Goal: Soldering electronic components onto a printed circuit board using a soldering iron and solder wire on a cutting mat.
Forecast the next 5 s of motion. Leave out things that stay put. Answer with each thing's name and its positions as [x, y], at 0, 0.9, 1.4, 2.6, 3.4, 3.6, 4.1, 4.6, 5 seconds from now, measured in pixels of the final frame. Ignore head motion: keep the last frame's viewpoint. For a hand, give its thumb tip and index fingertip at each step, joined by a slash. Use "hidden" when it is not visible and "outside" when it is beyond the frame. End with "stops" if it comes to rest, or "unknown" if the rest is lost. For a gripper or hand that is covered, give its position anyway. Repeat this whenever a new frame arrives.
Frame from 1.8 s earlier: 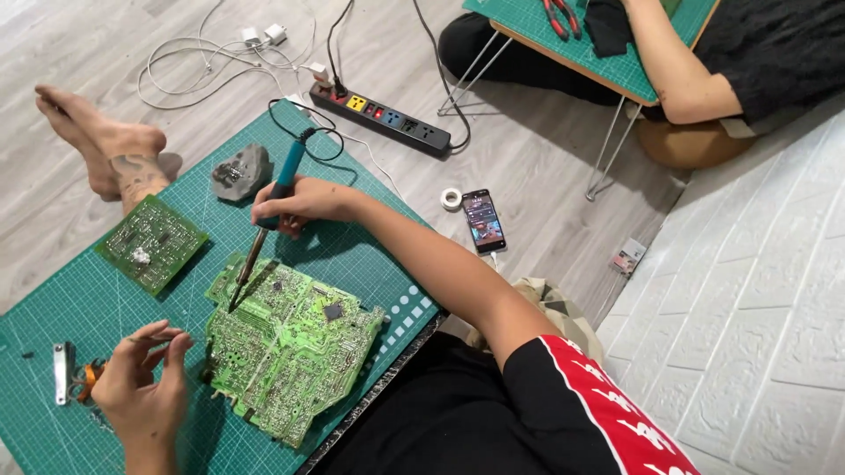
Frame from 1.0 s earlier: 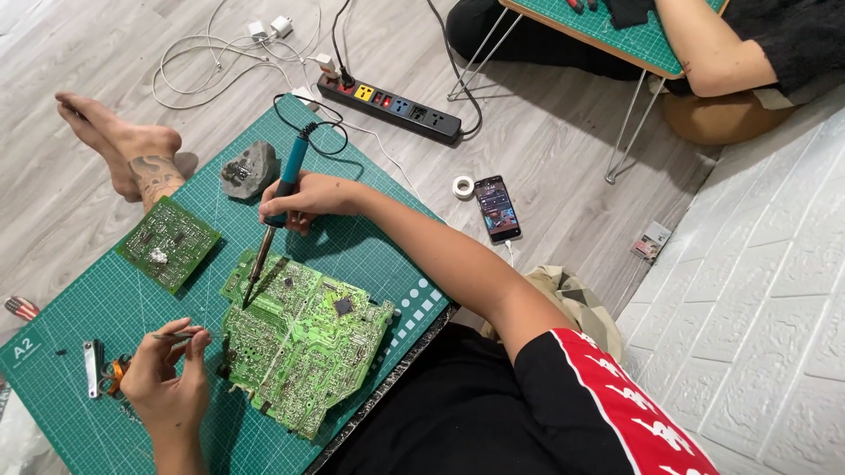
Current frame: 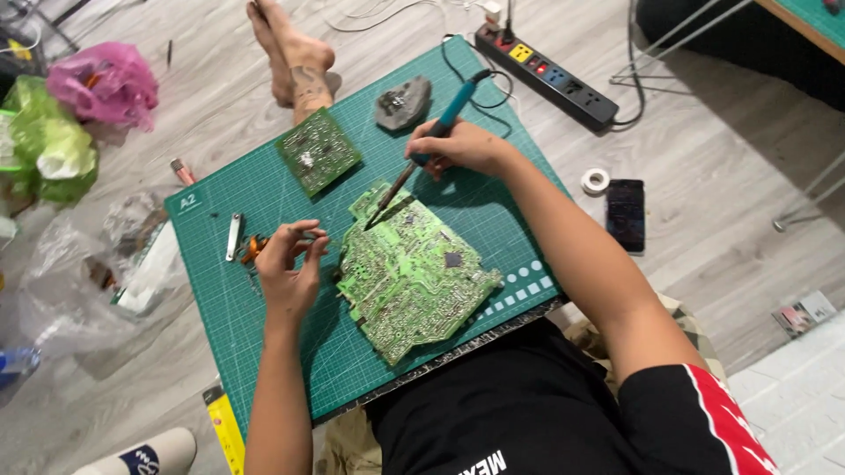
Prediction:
teal-handled soldering iron: [425, 150] [430, 150] [428, 151] [427, 152] [388, 127] [349, 90] [330, 46] stops
left hand: [327, 235]/[317, 221] [328, 233]/[323, 226] [324, 234]/[325, 222] [329, 235]/[327, 220] [328, 240]/[321, 222] [326, 240]/[319, 224] [324, 241]/[314, 227] [326, 240]/[320, 226] [337, 246]/[334, 239]
right hand: [410, 143]/[412, 148] [415, 144]/[416, 151] [414, 145]/[415, 151] [413, 144]/[415, 153] [368, 120]/[373, 20] [331, 77]/[337, 84] [329, 28]/[332, 53] [331, 32]/[334, 57] [322, 30]/[327, 58]

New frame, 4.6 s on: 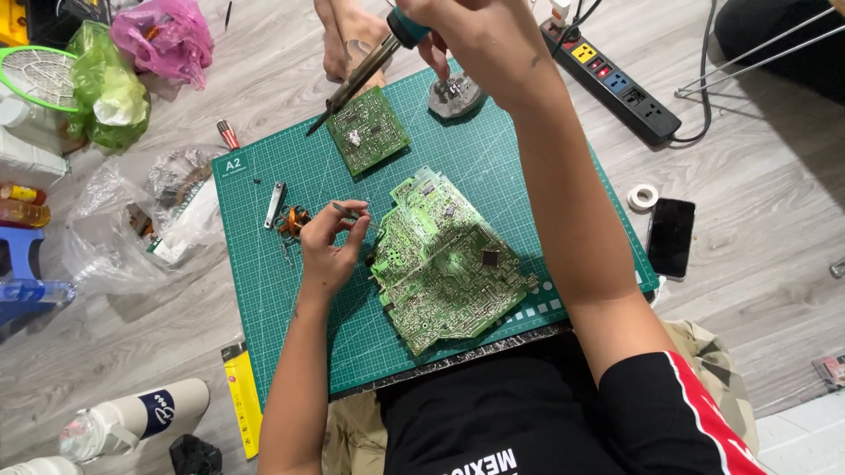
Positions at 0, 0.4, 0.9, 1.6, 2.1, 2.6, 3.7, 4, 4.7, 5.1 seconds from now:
thin metal tweezers: [349, 212] [361, 223] [359, 224] [358, 215] [364, 220] [358, 219] [365, 218] stops
left hand: [369, 218]/[366, 203] [379, 225]/[377, 218] [380, 227]/[378, 219] [375, 221]/[376, 214] [381, 227]/[383, 217] [380, 223]/[377, 210] [383, 222]/[381, 212] [379, 222]/[378, 214] [381, 219]/[379, 209] [382, 221]/[382, 208]
right hand: [413, 6]/[409, 33] [404, 4]/[402, 33] outside/[408, 41] [389, 9]/[395, 34] [390, 11]/[394, 41] [393, 8]/[399, 34] [402, 5]/outside [393, 16]/[407, 25] [398, 16]/outside [403, 7]/[411, 23]

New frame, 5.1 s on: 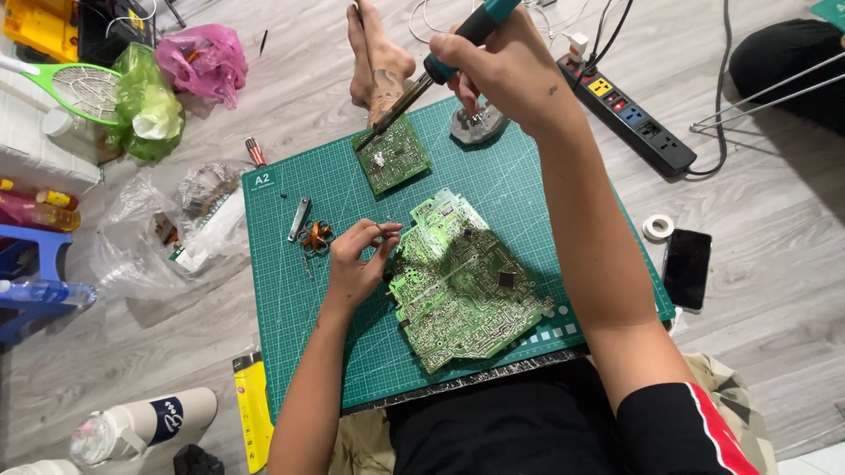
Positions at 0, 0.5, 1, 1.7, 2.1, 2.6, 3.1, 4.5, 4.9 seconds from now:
teal-handled soldering iron: [446, 61] [488, 127] [489, 149] [491, 153] [489, 158] [488, 157] [492, 154] [448, 56] [465, 62]
thin metal tweezers: [384, 232] [375, 232] [368, 230] [373, 230] [382, 235] [379, 233] [375, 233] [364, 227] [366, 227]
right hand: [437, 44]/[442, 58] [473, 118]/[470, 134] [475, 141]/[473, 149] [474, 154]/[470, 158] [473, 154]/[469, 158] [474, 154]/[471, 158] [475, 150]/[475, 157] [434, 38]/[443, 69] [449, 36]/[446, 50]

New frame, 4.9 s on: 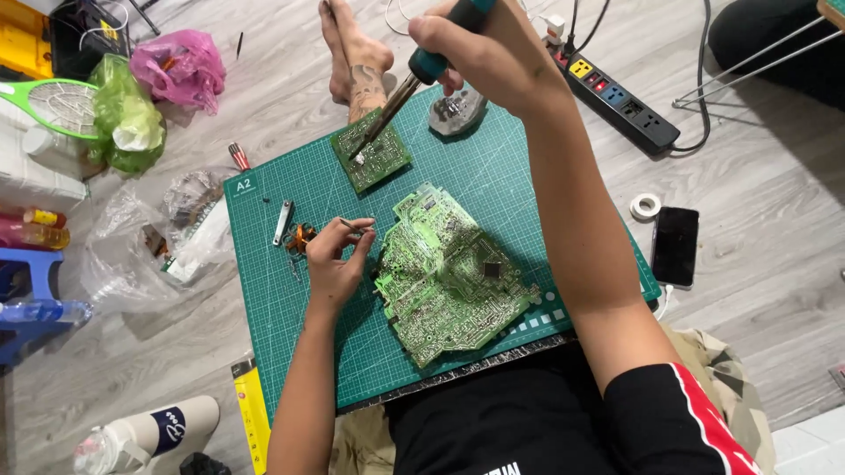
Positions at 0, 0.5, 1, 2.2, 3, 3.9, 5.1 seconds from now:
teal-handled soldering iron: [434, 55] [424, 64] [418, 69] [411, 67] [418, 72] [420, 57] hidden
right hand: [415, 30]/[415, 45] [403, 37]/[411, 57] [398, 43]/[408, 76] [396, 48]/[402, 70] [404, 47]/outside [407, 29]/[408, 42] outside/[487, 21]

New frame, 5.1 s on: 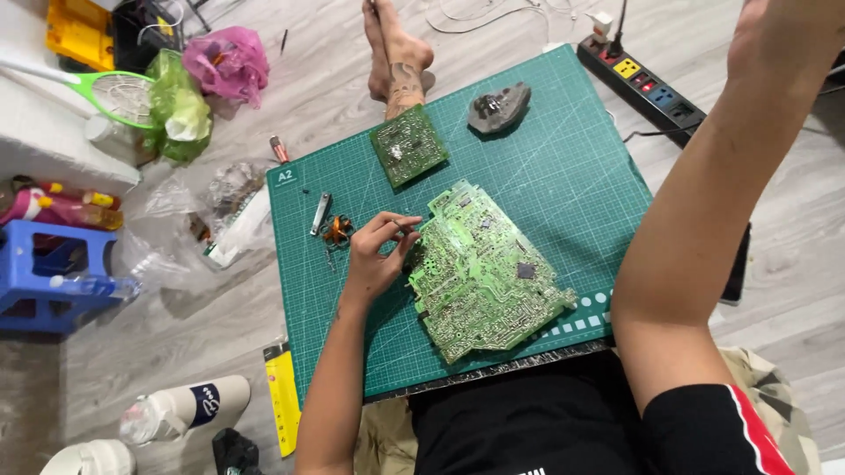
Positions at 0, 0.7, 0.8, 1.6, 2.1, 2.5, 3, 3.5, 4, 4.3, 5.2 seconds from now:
teal-handled soldering iron: hidden [416, 105] [415, 107] [341, 118] [478, 124] [457, 68] [452, 59] [447, 65] [521, 93] [525, 147] [529, 159]
thin metal tweezers: [404, 228] [410, 230] [409, 230] [388, 223] [402, 238] [406, 240] [403, 230] [403, 229] [349, 221] [387, 229] [382, 232]
left hand: [420, 228]/[424, 216] [424, 238]/[428, 220] [424, 238]/[428, 220] [405, 224]/[402, 222] [416, 244]/[418, 233] [421, 245]/[423, 232] [422, 235]/[423, 222] [421, 236]/[422, 220] [298, 220]/[332, 213] [391, 240]/[388, 209] [374, 219]/[334, 195]
right hand: outside/[540, 14] [382, 94]/[396, 107] [381, 97]/[395, 108] [429, 78]/[432, 71] [452, 107]/outside [447, 36]/outside [434, 21]/[440, 51] [431, 31]/[422, 32] [500, 71]/[487, 72] [513, 126]/[501, 143] [519, 137]/[516, 162]

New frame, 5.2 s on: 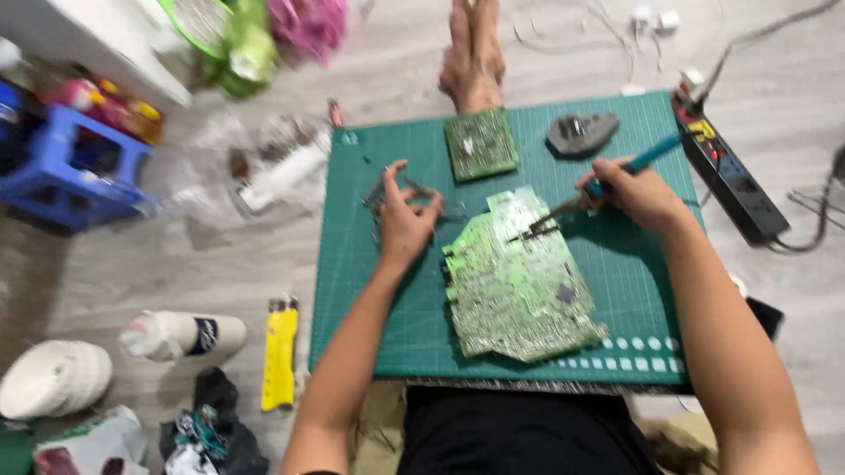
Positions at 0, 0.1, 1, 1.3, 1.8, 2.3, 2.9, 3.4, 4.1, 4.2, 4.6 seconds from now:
left hand: [435, 199]/[403, 164] [444, 201]/[413, 168] [315, 194]/[363, 219] [315, 196]/[365, 220] [313, 199]/[364, 216] [307, 202]/[374, 149] [329, 186]/[375, 154] [341, 181]/[379, 160] [528, 148]/[480, 56] [523, 166]/[480, 62] [538, 194]/[490, 63]

